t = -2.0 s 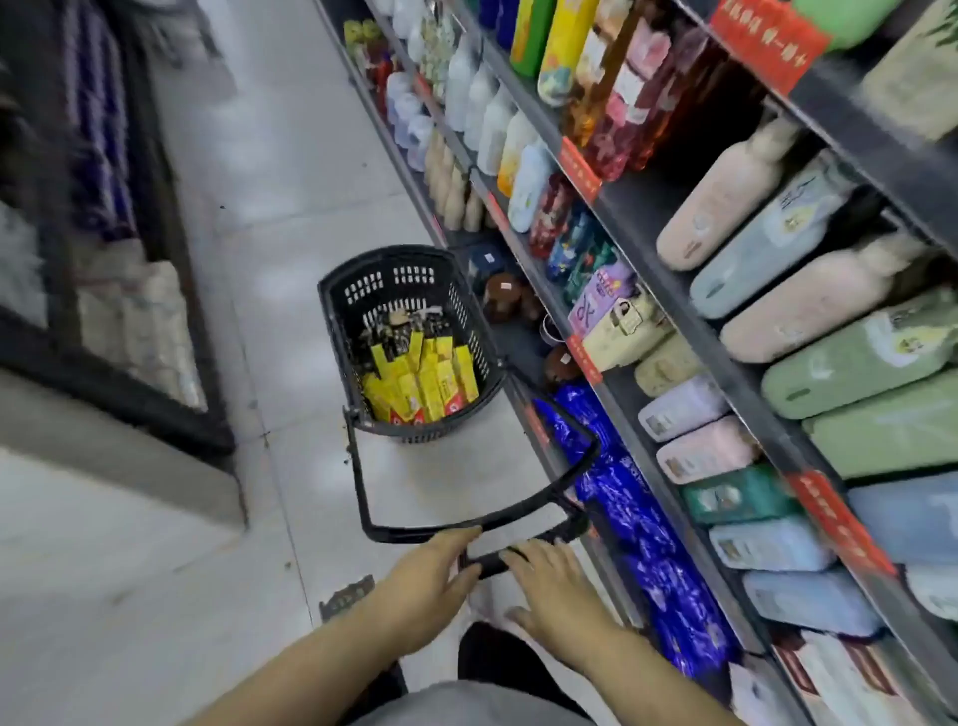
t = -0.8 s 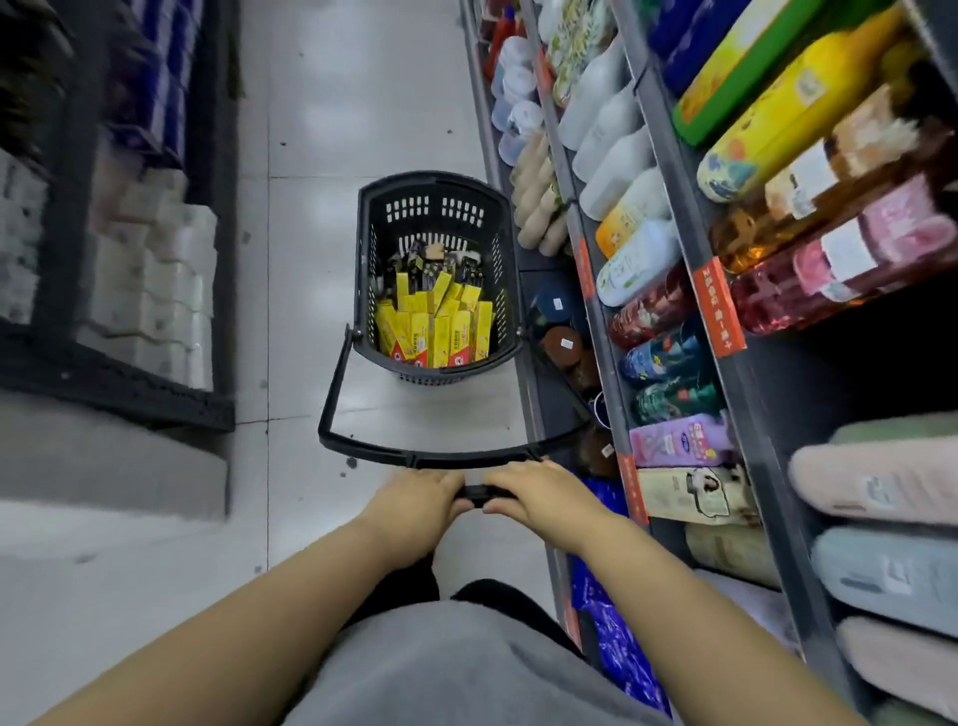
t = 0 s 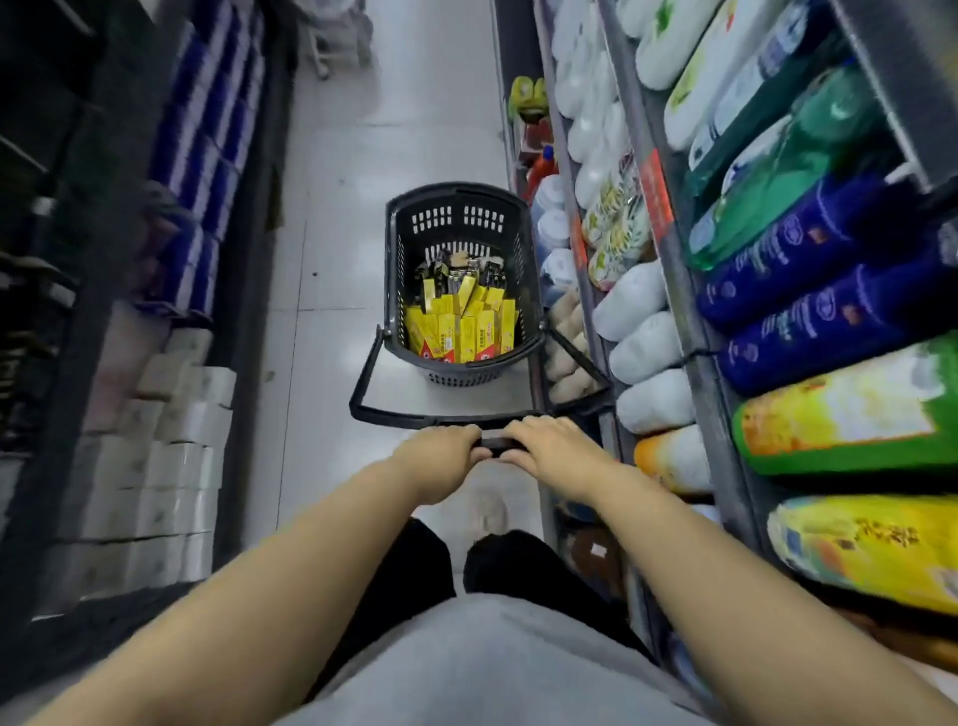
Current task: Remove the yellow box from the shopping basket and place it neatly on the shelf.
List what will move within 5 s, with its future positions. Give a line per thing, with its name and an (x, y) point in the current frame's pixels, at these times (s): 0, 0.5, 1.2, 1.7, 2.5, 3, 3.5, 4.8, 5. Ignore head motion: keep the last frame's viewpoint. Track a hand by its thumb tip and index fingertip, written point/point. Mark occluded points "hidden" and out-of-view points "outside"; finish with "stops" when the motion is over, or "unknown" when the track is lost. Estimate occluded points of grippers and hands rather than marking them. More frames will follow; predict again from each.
black shopping basket: (461, 281) (453, 161) (451, 17) outside outside outside outside outside outside
left hand: (489, 444)/(468, 449) (464, 257)/(450, 269) (443, 53)/(434, 67) outside outside outside outside outside outside
right hand: (499, 450)/(506, 439) (474, 269)/(490, 270) (454, 63)/(460, 72) outside outside outside outside outside outside

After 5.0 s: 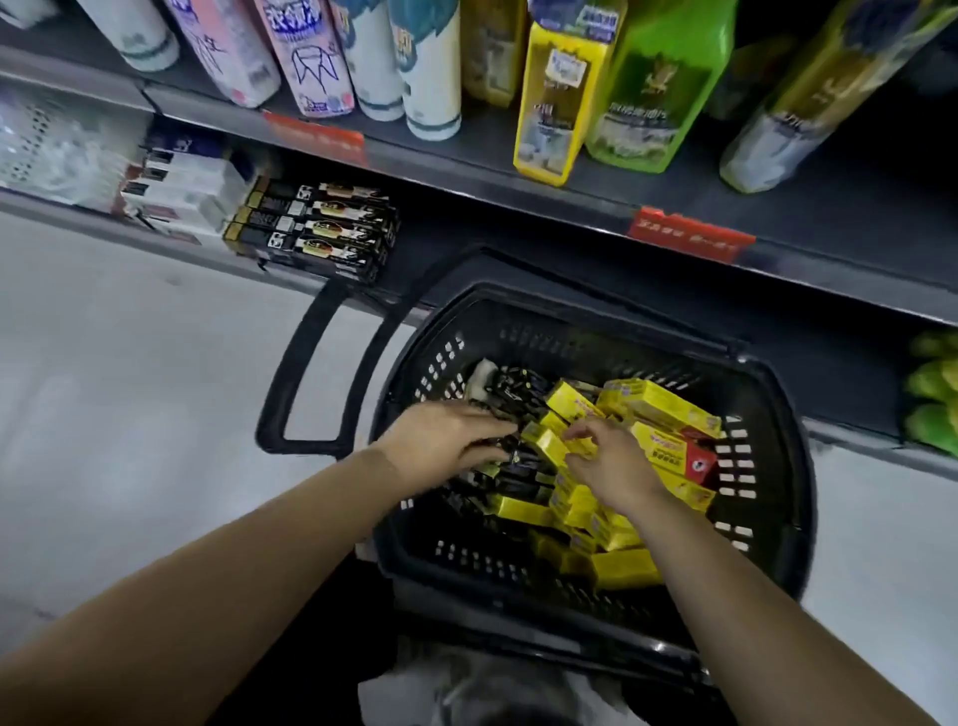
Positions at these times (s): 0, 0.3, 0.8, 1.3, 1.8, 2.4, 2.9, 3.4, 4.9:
yellow shoe cream box: hidden (544, 440) (568, 440) (536, 481) (562, 489) (570, 497) (575, 496) (569, 493) (554, 477)
yellow shoe cream box: hidden hidden hidden (637, 508) (635, 506) (601, 505) (608, 500) (638, 497) (586, 477)
yellow shoe cream box: hidden (639, 568) (639, 568) (639, 568) (639, 568) (639, 568) (639, 568) (639, 568) (620, 498)
left hand: (501, 461)/(510, 435) (521, 433)/(526, 431) (579, 441)/(567, 412) (551, 470)/(546, 461) (578, 479)/(580, 476) (609, 510)/(587, 467) (607, 530)/(599, 469) (601, 492)/(604, 486) (594, 493)/(591, 464)
right hand: (565, 453)/(563, 431) (538, 452)/(545, 412) (578, 404)/(587, 405) (630, 516)/(612, 474) (626, 524)/(623, 484) (622, 454)/(612, 444) (597, 481)/(609, 442) (642, 449)/(621, 452) (616, 473)/(603, 466)

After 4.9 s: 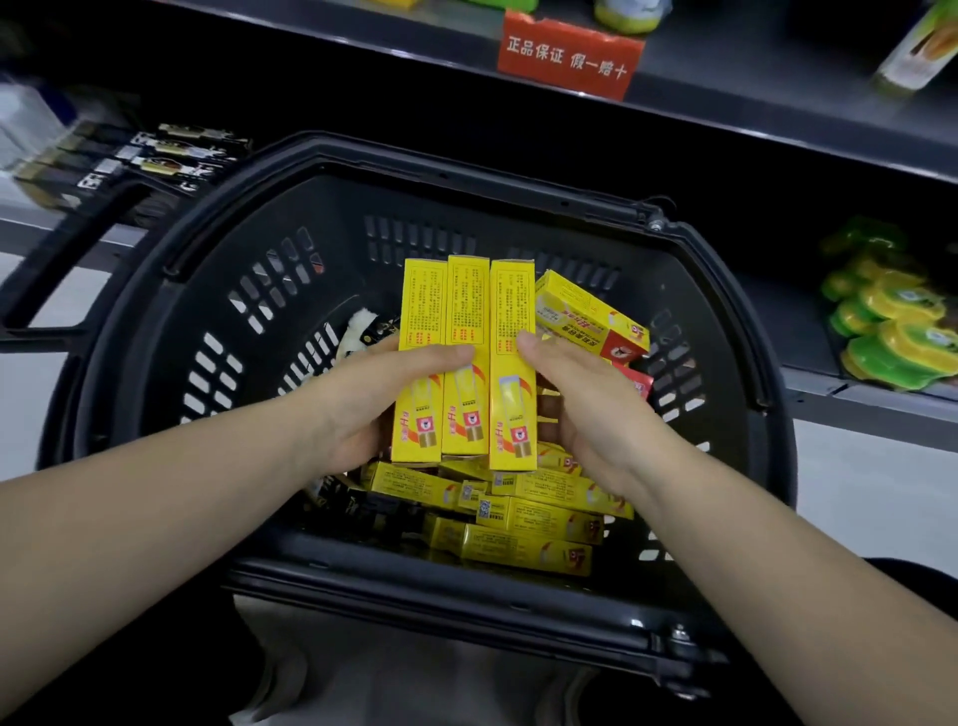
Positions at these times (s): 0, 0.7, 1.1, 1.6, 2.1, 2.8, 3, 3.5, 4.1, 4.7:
yellow shoe cream box: (421, 359) (27, 222) (128, 244) (119, 227) (52, 252) (124, 235) (138, 231) (125, 228) (134, 227) (284, 175)
yellow shoe cream box: (467, 356) (101, 212) (196, 242) (178, 216) (103, 238) (167, 225) (187, 224) (299, 201) (283, 216) (283, 216)
yellow shoe cream box: (513, 364) (297, 239) (333, 184) (324, 132) (263, 210) (272, 233) stops
left hand: (475, 361)/(478, 352) (89, 198)/(95, 226) (183, 222)/(192, 248) (161, 188)/(174, 204) (103, 232)/(95, 232) (164, 220)/(151, 221) (171, 214)/(175, 223) (153, 200)/(136, 214) (156, 201)/(141, 225) (189, 210)/(155, 204)
right hand: (506, 336)/(495, 352) (243, 189)/(323, 176) (353, 128)/(382, 120) (343, 96)/(372, 72) (296, 206)/(300, 183) (172, 218)/(142, 147) (151, 212)/(118, 156) (292, 162)/(321, 179) (228, 223)/(204, 144) (313, 180)/(316, 152)

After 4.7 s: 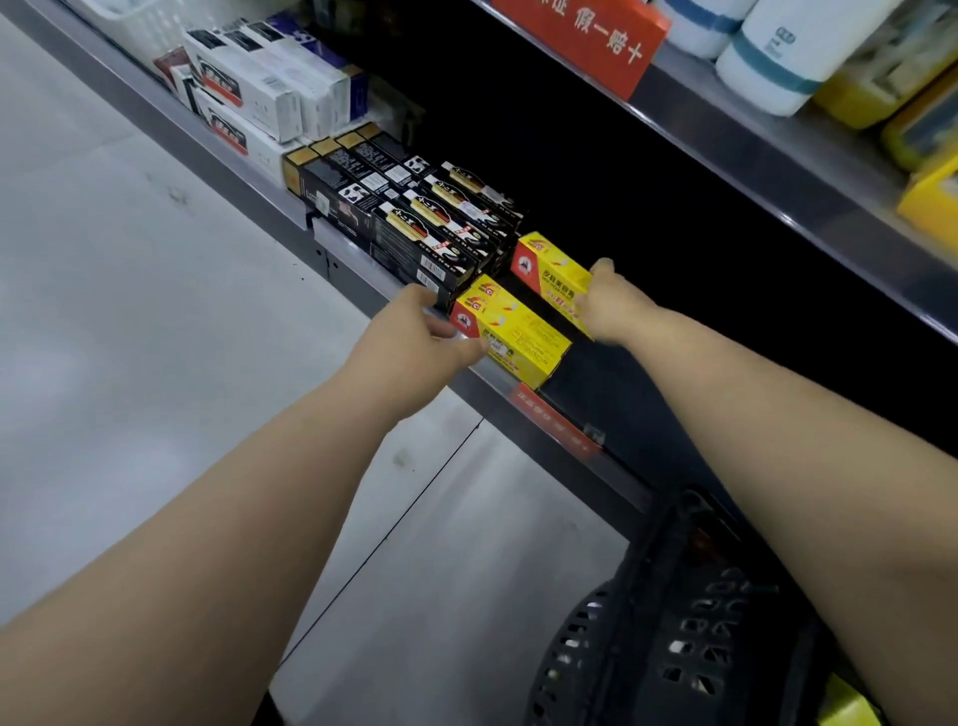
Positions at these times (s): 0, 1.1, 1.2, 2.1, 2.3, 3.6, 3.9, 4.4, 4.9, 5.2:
yellow shoe cream box: (557, 280) (540, 307) stops
left hand: (488, 330)/(438, 286) (878, 580)/(861, 526) outside outside outside outside outside outside outside outside
right hand: (587, 300)/(601, 268) (845, 503)/(815, 482) outside/(935, 613) outside outside outside outside outside outside outside

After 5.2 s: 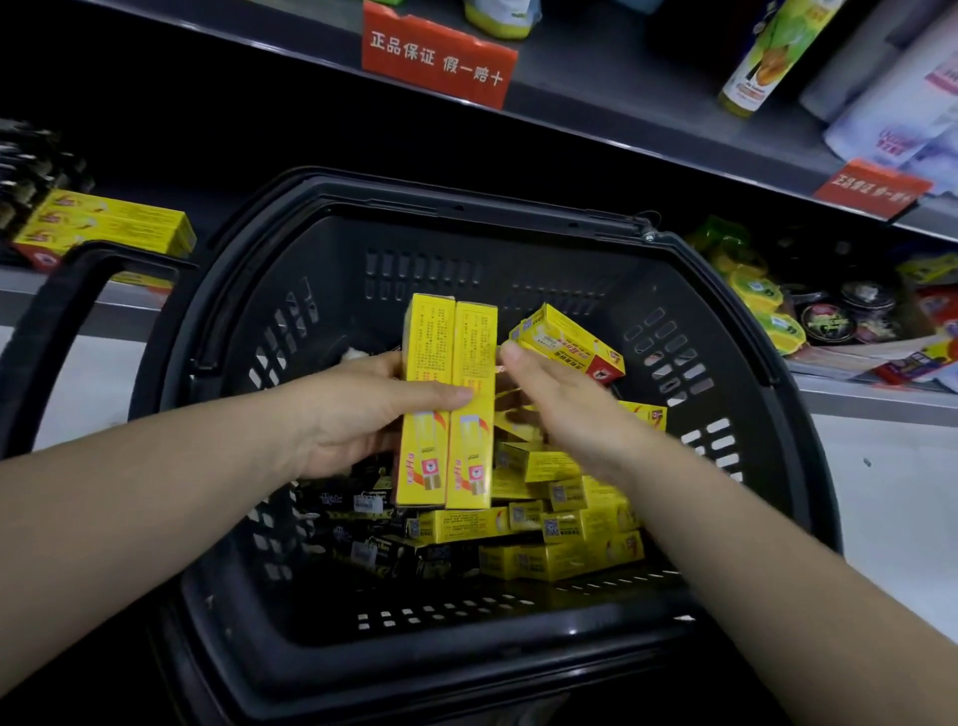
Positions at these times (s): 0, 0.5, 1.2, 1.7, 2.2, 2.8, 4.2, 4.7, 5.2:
yellow shoe cream box: (425, 400) (405, 395) (238, 269) outside outside outside outside (16, 242) (131, 139)
yellow shoe cream box: (472, 404) (452, 401) (302, 262) outside outside outside (136, 181) stops
yellow shoe cream box: hidden (586, 413) (395, 298) (175, 184) (174, 148) (155, 207) (122, 193) stops
left hand: (474, 400)/(475, 377) (457, 397)/(443, 373) (284, 239)/(310, 233) outside outside outside outside outside/(4, 216) (24, 205)/(24, 200)
right hand: (492, 343)/(483, 343) (594, 434)/(570, 380) (339, 178)/(373, 234) (104, 64)/(121, 105) (154, 118)/(205, 123) (189, 210)/(176, 189) (206, 207)/(181, 182) (14, 232)/outside (160, 140)/(161, 111)

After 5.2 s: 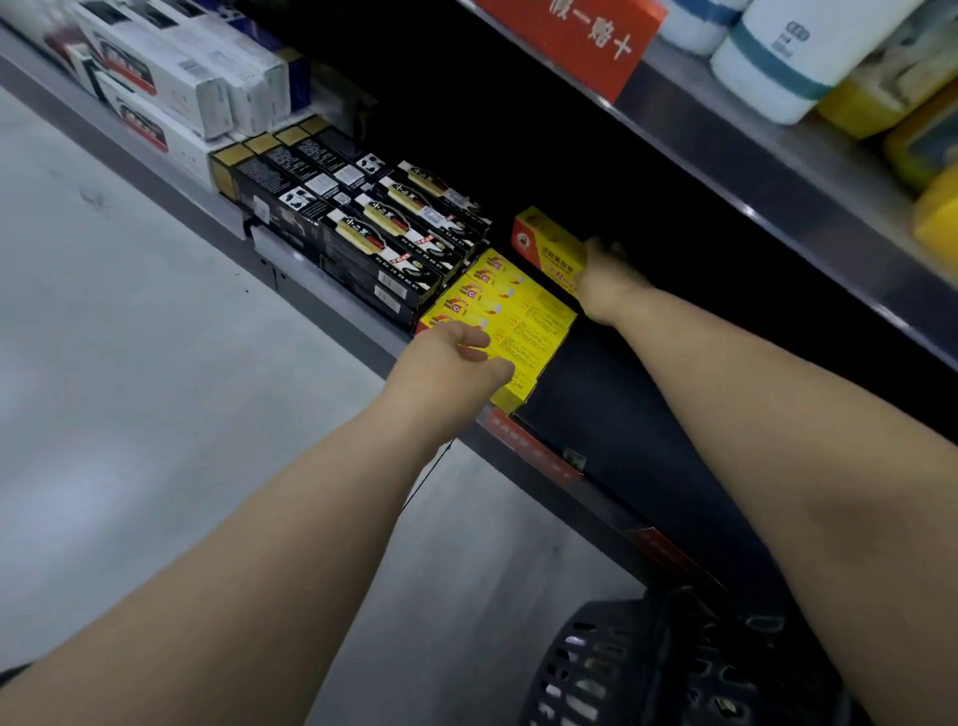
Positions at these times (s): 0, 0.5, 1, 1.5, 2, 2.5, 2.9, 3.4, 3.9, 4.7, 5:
yellow shoe cream box: (554, 254) (533, 270) (544, 278) stops
left hand: (509, 350)/(494, 326) (511, 355)/(511, 348) (752, 471)/(744, 459) outside outside outside outside outside outside outside outside
right hand: (585, 273)/(596, 242) (564, 309)/(554, 265) (681, 392)/(664, 367) outside outside outside outside outside outside outside outside

